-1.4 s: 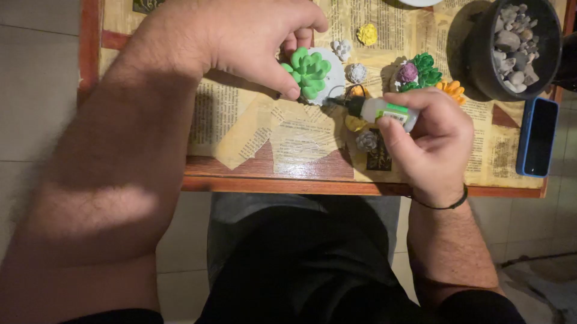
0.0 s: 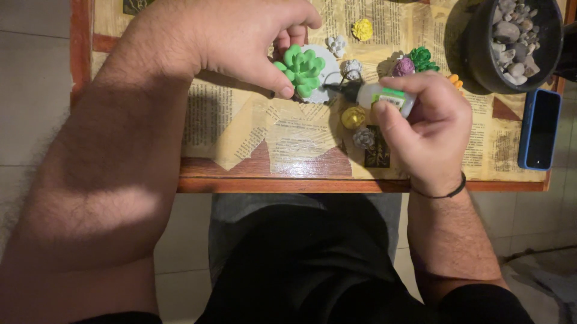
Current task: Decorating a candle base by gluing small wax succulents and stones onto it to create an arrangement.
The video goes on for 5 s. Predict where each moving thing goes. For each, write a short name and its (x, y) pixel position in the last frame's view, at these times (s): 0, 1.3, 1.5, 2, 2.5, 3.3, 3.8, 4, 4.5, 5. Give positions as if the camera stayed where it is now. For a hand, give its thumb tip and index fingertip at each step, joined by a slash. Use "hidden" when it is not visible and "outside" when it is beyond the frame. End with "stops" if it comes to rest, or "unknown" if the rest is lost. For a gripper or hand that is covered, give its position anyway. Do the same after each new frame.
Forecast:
glue bottle with black nozzle: (375, 96) (370, 93) (370, 91) (367, 87) (373, 89) (387, 101) (392, 103) (393, 98) (369, 83) (370, 80)
left hand: (288, 96)/(314, 32) (289, 96)/(308, 48) (288, 96)/(305, 49) (286, 96)/(316, 29) (285, 95)/(318, 33) (287, 96)/(321, 30) (288, 95)/(321, 32) (288, 95)/(321, 32) (290, 97)/(324, 31) (291, 94)/(325, 36)
right hand: (380, 101)/(386, 86) (373, 96)/(379, 84) (375, 94)/(378, 81) (371, 91)/(373, 77) (376, 92)/(379, 78) (390, 104)/(391, 93) (395, 107)/(400, 95) (396, 105)/(402, 85) (373, 93)/(378, 71) (373, 91)/(378, 67)

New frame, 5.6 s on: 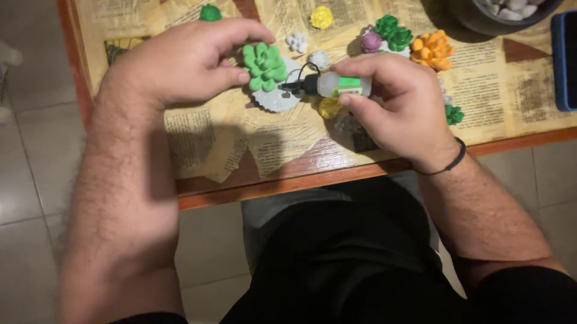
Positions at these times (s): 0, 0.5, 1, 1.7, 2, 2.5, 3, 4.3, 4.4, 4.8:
glue bottle with black nozzle: (335, 86) (331, 90) (333, 88) (331, 92) (331, 89) (331, 94) (326, 96) (351, 87) (358, 86) (360, 80)
round grey candle base with light green succulent: (272, 78) (273, 79) (277, 74) (277, 68) (273, 70) (270, 73) (267, 74) (265, 82) (267, 81) (270, 84)
left hand: (247, 81)/(272, 44) (248, 75)/(275, 45) (252, 72)/(279, 51) (256, 69)/(279, 35) (249, 70)/(276, 35) (245, 73)/(271, 40) (243, 74)/(269, 40) (238, 82)/(264, 53) (238, 88)/(266, 40) (219, 42)/(252, 9)
right hand: (343, 94)/(341, 69) (330, 102)/(335, 78) (329, 99)/(335, 76) (327, 106)/(330, 82) (328, 101)/(332, 78) (329, 109)/(334, 86) (323, 109)/(327, 86) (356, 99)/(356, 77) (365, 105)/(361, 83) (372, 108)/(360, 67)

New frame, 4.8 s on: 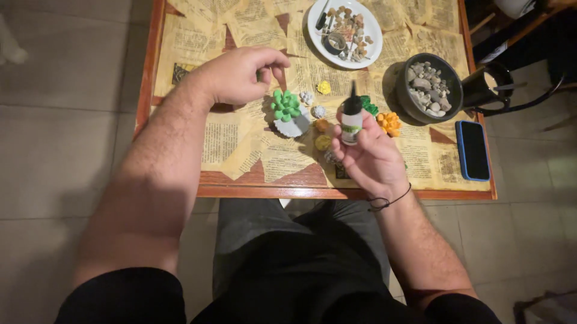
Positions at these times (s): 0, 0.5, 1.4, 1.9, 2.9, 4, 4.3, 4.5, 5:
glue bottle with black nozzle: (352, 121) (420, 84) (290, 61) (291, 69) stops
left hand: (265, 78)/(290, 66) (280, 93)/(289, 90) (289, 81)/(289, 56) (262, 59)/(278, 41) (253, 15)/(250, 31) (232, 32)/(235, 42) (236, 34)/(241, 41) (252, 30)/(250, 37) (256, 30)/(251, 37)
right hand: (360, 135)/(354, 113) (418, 97)/(427, 74) (289, 80)/(289, 37) (332, 67)/(337, 36) (448, 139)/(433, 145) (451, 81)/(442, 85) (448, 87)/(445, 88) (453, 86)/(444, 88) (447, 85)/(442, 83)

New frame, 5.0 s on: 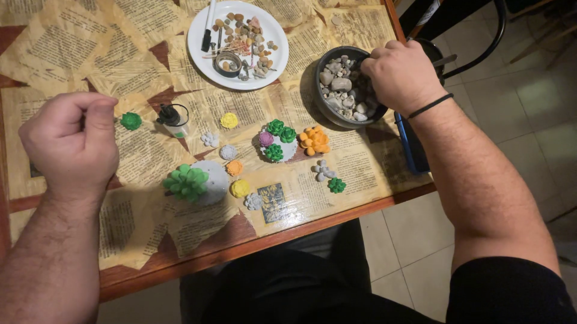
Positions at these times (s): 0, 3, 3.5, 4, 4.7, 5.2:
small grey pebble: hidden (209, 198) (204, 199) (199, 201) stops
right hand: (374, 78)/(369, 75) (218, 197)/(217, 192) (212, 195)/(211, 196) (208, 197)/(204, 197) (205, 195)/(202, 196) (252, 216)/(255, 219)

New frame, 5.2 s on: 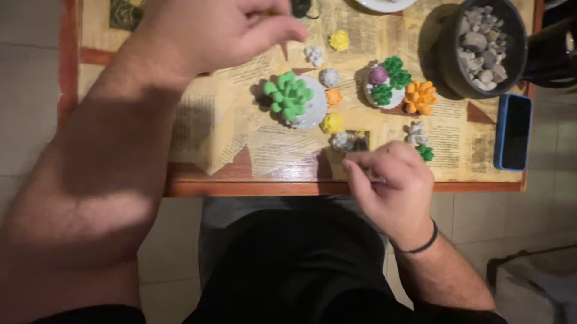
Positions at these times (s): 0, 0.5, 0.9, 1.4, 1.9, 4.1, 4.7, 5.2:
left hand: (306, 27)/(294, 36) outside/(243, 8) (212, 5)/(216, 12) (216, 7)/(217, 12) (235, 13)/(231, 13) unknown
right hand: (350, 159)/(351, 163) (458, 145)/(462, 158) (557, 66)/(549, 64) (514, 58)/(515, 63) (515, 54)/(512, 58) (315, 118)/(318, 119) (314, 121)/(318, 126) (343, 129)/(349, 141)

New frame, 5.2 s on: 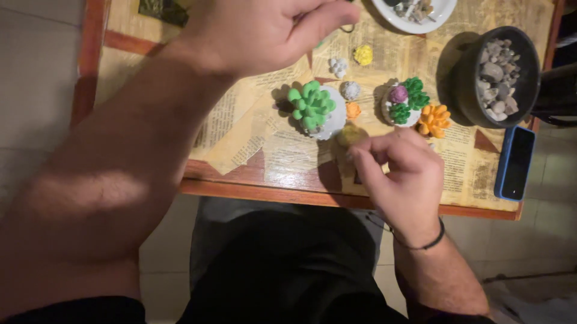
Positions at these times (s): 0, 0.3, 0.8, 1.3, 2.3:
left hand: (354, 13)/(301, 28) (344, 8)/(311, 21) (295, 2)/(280, 11) (290, 3)/(275, 10) (331, 6)/(315, 20)
right hand: (358, 145)/(363, 159) (387, 174)/(391, 180) (531, 116)/(532, 111) (523, 76)/(508, 64) (483, 122)/(486, 123)

